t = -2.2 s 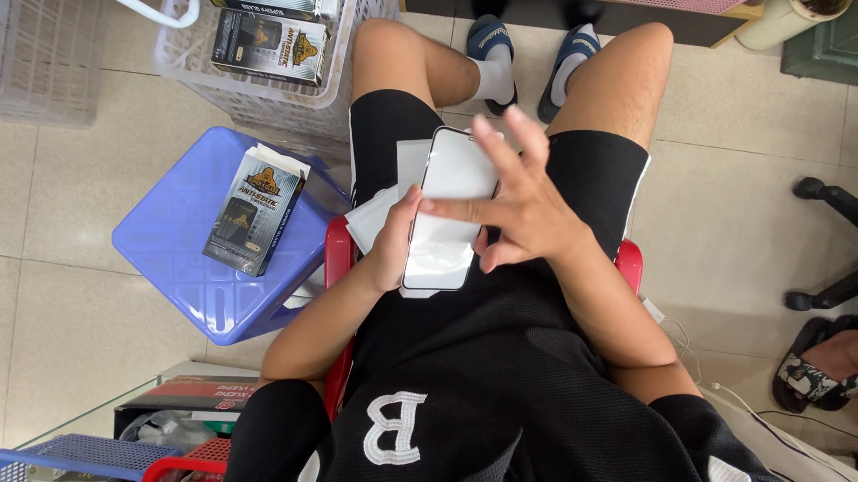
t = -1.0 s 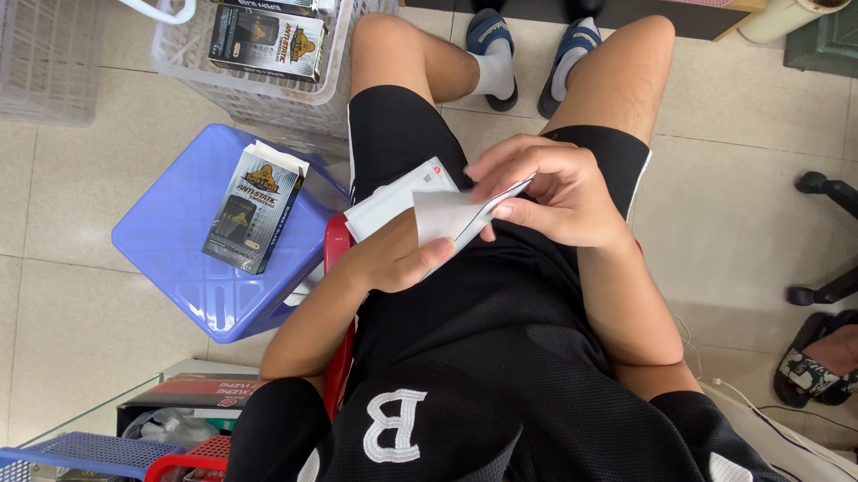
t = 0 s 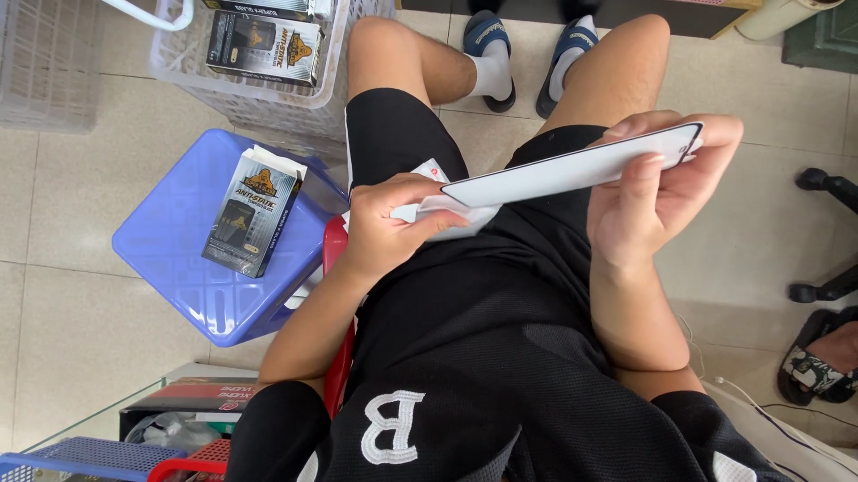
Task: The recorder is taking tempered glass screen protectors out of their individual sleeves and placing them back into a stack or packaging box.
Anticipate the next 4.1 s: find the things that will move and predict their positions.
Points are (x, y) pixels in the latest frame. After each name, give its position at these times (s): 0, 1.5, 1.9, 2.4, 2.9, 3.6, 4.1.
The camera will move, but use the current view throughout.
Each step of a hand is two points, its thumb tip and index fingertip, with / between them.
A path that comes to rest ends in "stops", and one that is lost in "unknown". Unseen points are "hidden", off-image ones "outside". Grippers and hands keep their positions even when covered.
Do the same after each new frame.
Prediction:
screen protector packaging box: (253, 212) (253, 212) (253, 212) (253, 212) (268, 173) (328, 166) (392, 189)
black-rimmed glass screen protector: (574, 167) (454, 194) hidden hidden hidden hidden (456, 184)
white translucent sleeve: (459, 218) (445, 211) (452, 192) (447, 173) (440, 165) (475, 176) (458, 183)
left hand: (459, 215)/(452, 190) (453, 199)/(450, 184) (439, 186)/(439, 178) (332, 175)/(290, 141) (303, 194)/(255, 121) (362, 190)/(325, 117) (412, 212)/(412, 134)
right hand: (646, 150)/(671, 143) (466, 215)/(462, 185) (480, 189)/(482, 160) (490, 167)/(510, 151) (493, 161)/(499, 142) (528, 179)/(547, 166) (475, 233)/(495, 130)

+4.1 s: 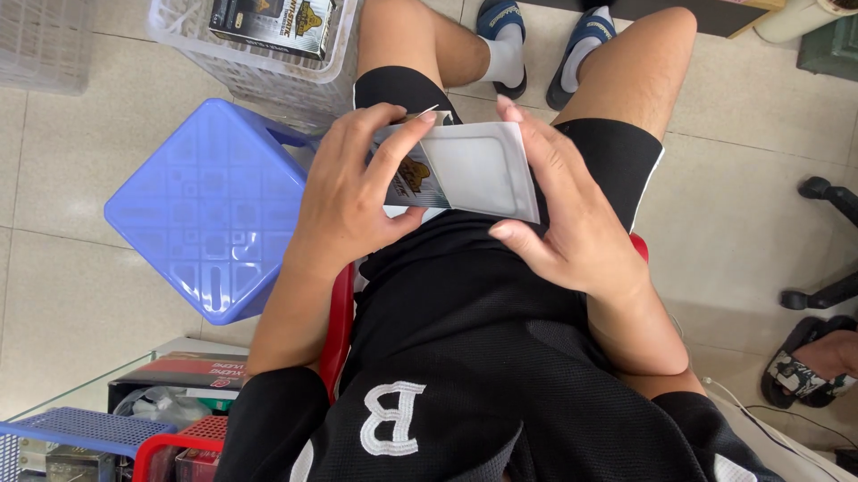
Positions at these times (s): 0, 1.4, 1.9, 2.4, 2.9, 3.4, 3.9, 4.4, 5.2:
screen protector packaging box: (410, 171) (262, 173) (248, 191) stops
white translucent sleeve: hidden (413, 172) (434, 205) (455, 219) (459, 228) (458, 211) (460, 217) (444, 222) (426, 191)
glass screen protector with red tab: hidden hidden hidden (463, 192) (462, 202) (481, 196) (472, 199) (531, 167) (459, 190)
left hand: (419, 198)/(426, 116) (304, 170)/(254, 106) (438, 212)/(472, 185) (465, 228)/(497, 215) (464, 229)/(498, 216) (459, 230)/(491, 208) (459, 230)/(491, 210) (455, 223)/(490, 206) (408, 157)/(490, 155)
right hand: (486, 223)/(514, 116) (460, 136)/(459, 127) (471, 155)/(479, 132) (496, 176)/(506, 157) (500, 176)/(501, 169) (500, 192)/(507, 187) (494, 201)/(499, 188) (644, 108)/(644, 119) (493, 198)/(517, 125)

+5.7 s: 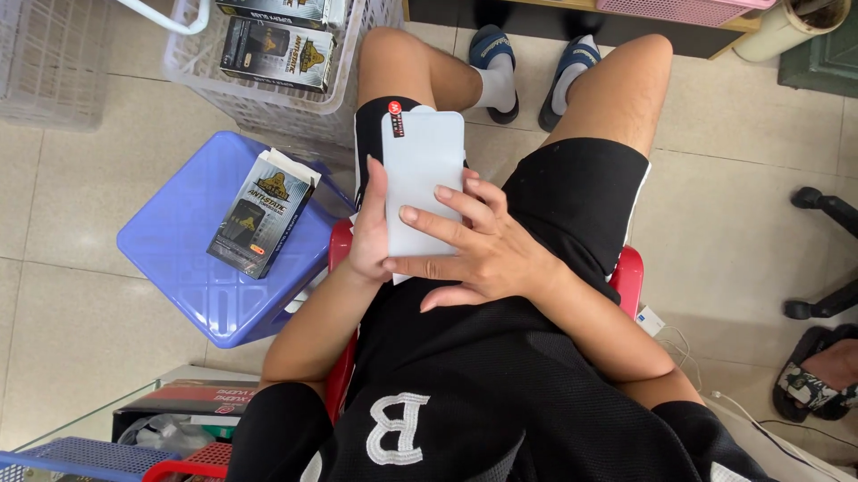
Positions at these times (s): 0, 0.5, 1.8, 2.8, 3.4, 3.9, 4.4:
white translucent sleeve: (416, 201) (437, 217) (462, 207) (477, 226) (455, 217) (452, 212) (457, 178)
glass screen protector with red tab: (424, 185) (447, 204) (496, 244) (592, 199) (533, 192) (459, 199) hidden
left hand: (363, 162)/(458, 165) (391, 171)/(470, 174) (459, 214)/(464, 203) (466, 219)/(455, 213) (467, 214)/(460, 205) (459, 207)/(454, 195) (363, 187)/(334, 127)
right hand: (421, 308)/(397, 265) (471, 263)/(431, 195) (508, 239)/(512, 232) (645, 198)/(688, 189) (557, 178)/(604, 164) (473, 238)/(463, 199) (510, 175)/(506, 154)

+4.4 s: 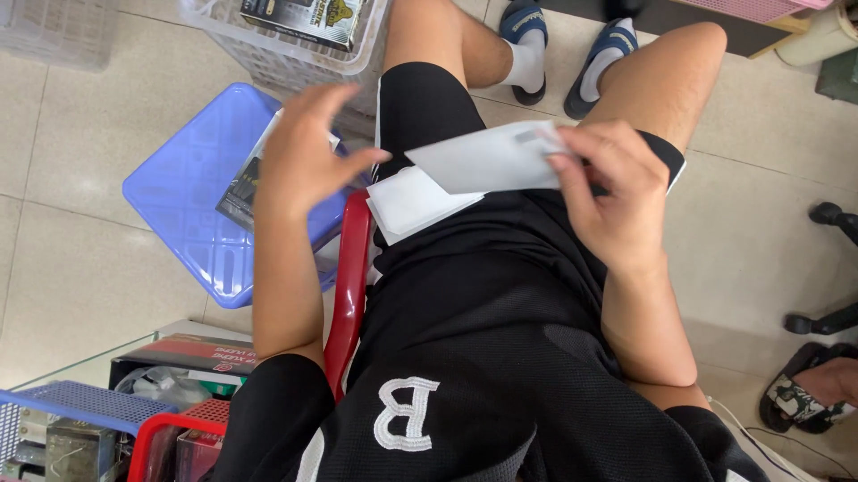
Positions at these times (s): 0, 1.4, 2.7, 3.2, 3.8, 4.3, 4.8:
screen protector packaging box: (249, 185) (435, 184) (458, 183) (461, 186) (375, 133) (297, 155) (232, 197)
white translucent sleeve: (489, 158) (557, 169) (514, 182) (503, 192) hidden hidden hidden
white translucent sleeve: (418, 201) (418, 201) (418, 201) (418, 201) (418, 201) (427, 181) (445, 175)
left hand: (383, 157)/(358, 89) (442, 212)/(442, 143) (460, 217)/(475, 132) (471, 227)/(475, 125) (392, 172)/(358, 62) (333, 177)/(289, 97) (443, 160)/(440, 100)
right hand: (545, 160)/(546, 137) (608, 173)/(637, 158) (537, 190)/(563, 129) (515, 243)/(523, 186) (453, 194)/(449, 146) (464, 163)/(471, 143) (498, 146)/(511, 142)

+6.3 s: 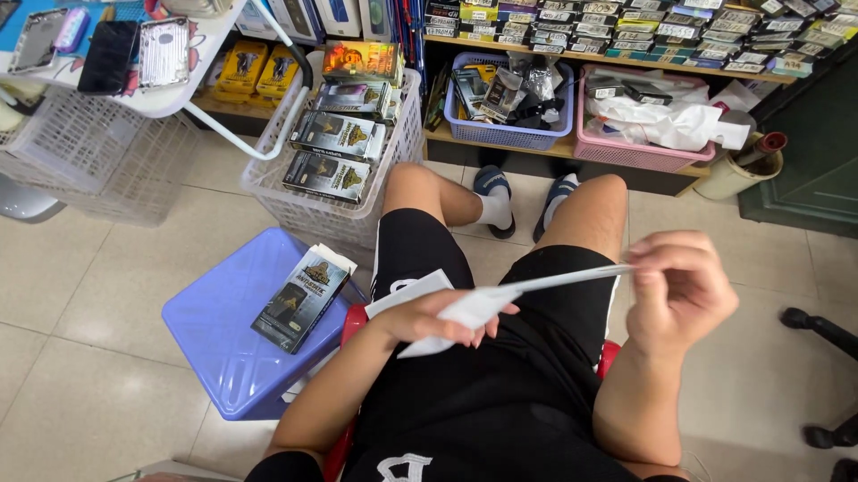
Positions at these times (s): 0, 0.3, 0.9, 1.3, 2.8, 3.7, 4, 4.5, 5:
white translucent sleeve: (456, 321) (458, 317) (421, 289) (418, 290) (453, 301) (447, 291) (462, 291) (460, 297) (474, 298)
glass screen protector with red tab: (563, 278) (497, 328) (433, 277) (427, 279) (469, 315) (522, 278) (576, 262) (540, 280) (522, 273)
left hand: (469, 339)/(513, 310) (463, 293)/(511, 291) (386, 255)/(451, 233) (380, 254)/(434, 225) (456, 298)/(482, 317) (453, 285)/(455, 276) (452, 289)/(455, 275) (456, 290)/(461, 274) (466, 295)/(467, 283)
right hand: (631, 256)/(635, 261) (532, 270)/(537, 270) (449, 368)/(435, 315) (433, 396)/(407, 350) (516, 246)/(518, 207) (556, 262)/(566, 254) (632, 264)/(649, 255) (589, 261)/(607, 261) (537, 263)/(567, 238)

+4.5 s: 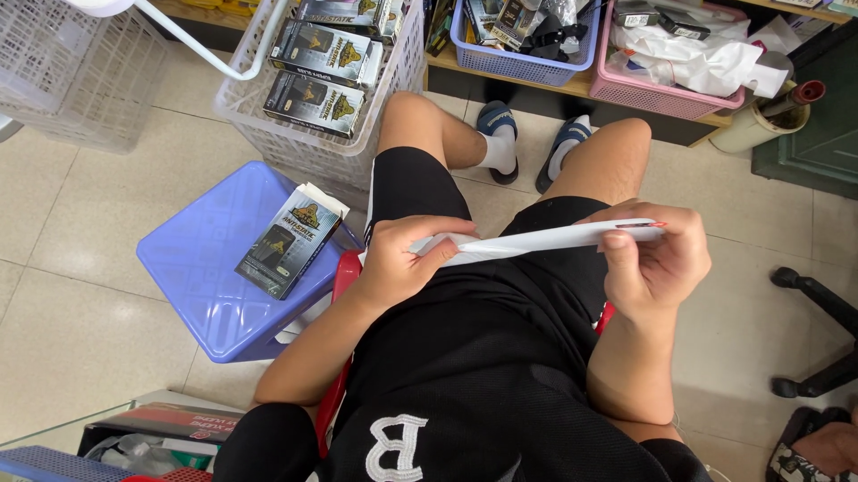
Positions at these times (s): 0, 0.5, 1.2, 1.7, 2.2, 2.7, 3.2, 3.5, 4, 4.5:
screen protector packaging box: (291, 241) (291, 241) (291, 241) (291, 241) (310, 227) (400, 205) (397, 204) (398, 203) (416, 217) (421, 216)
white translucent sleeve: (463, 250) (478, 252) (465, 246) (465, 245) (508, 182) (510, 193) (500, 196) (481, 206) (480, 199) (494, 201)
glass screen protector with red tab: (556, 238) (537, 227) (481, 229) hidden hidden hidden hidden hidden hidden hidden
left hand: (459, 242)/(466, 224) (470, 247)/(471, 233) (465, 239)/(467, 212) (437, 239)/(435, 188) (334, 247)/(308, 186) (409, 231)/(403, 152) (410, 229)/(394, 148) (413, 235)/(398, 153) (425, 242)/(425, 163) (433, 243)/(422, 161)
right hand: (619, 222)/(640, 223) (555, 217)/(597, 192) (509, 226)/(513, 210) (494, 233)/(490, 202) (570, 184)/(574, 175) (576, 205)/(585, 191) (567, 210)/(574, 197) (549, 214)/(556, 200) (522, 211)/(533, 171) (532, 213)/(540, 185)

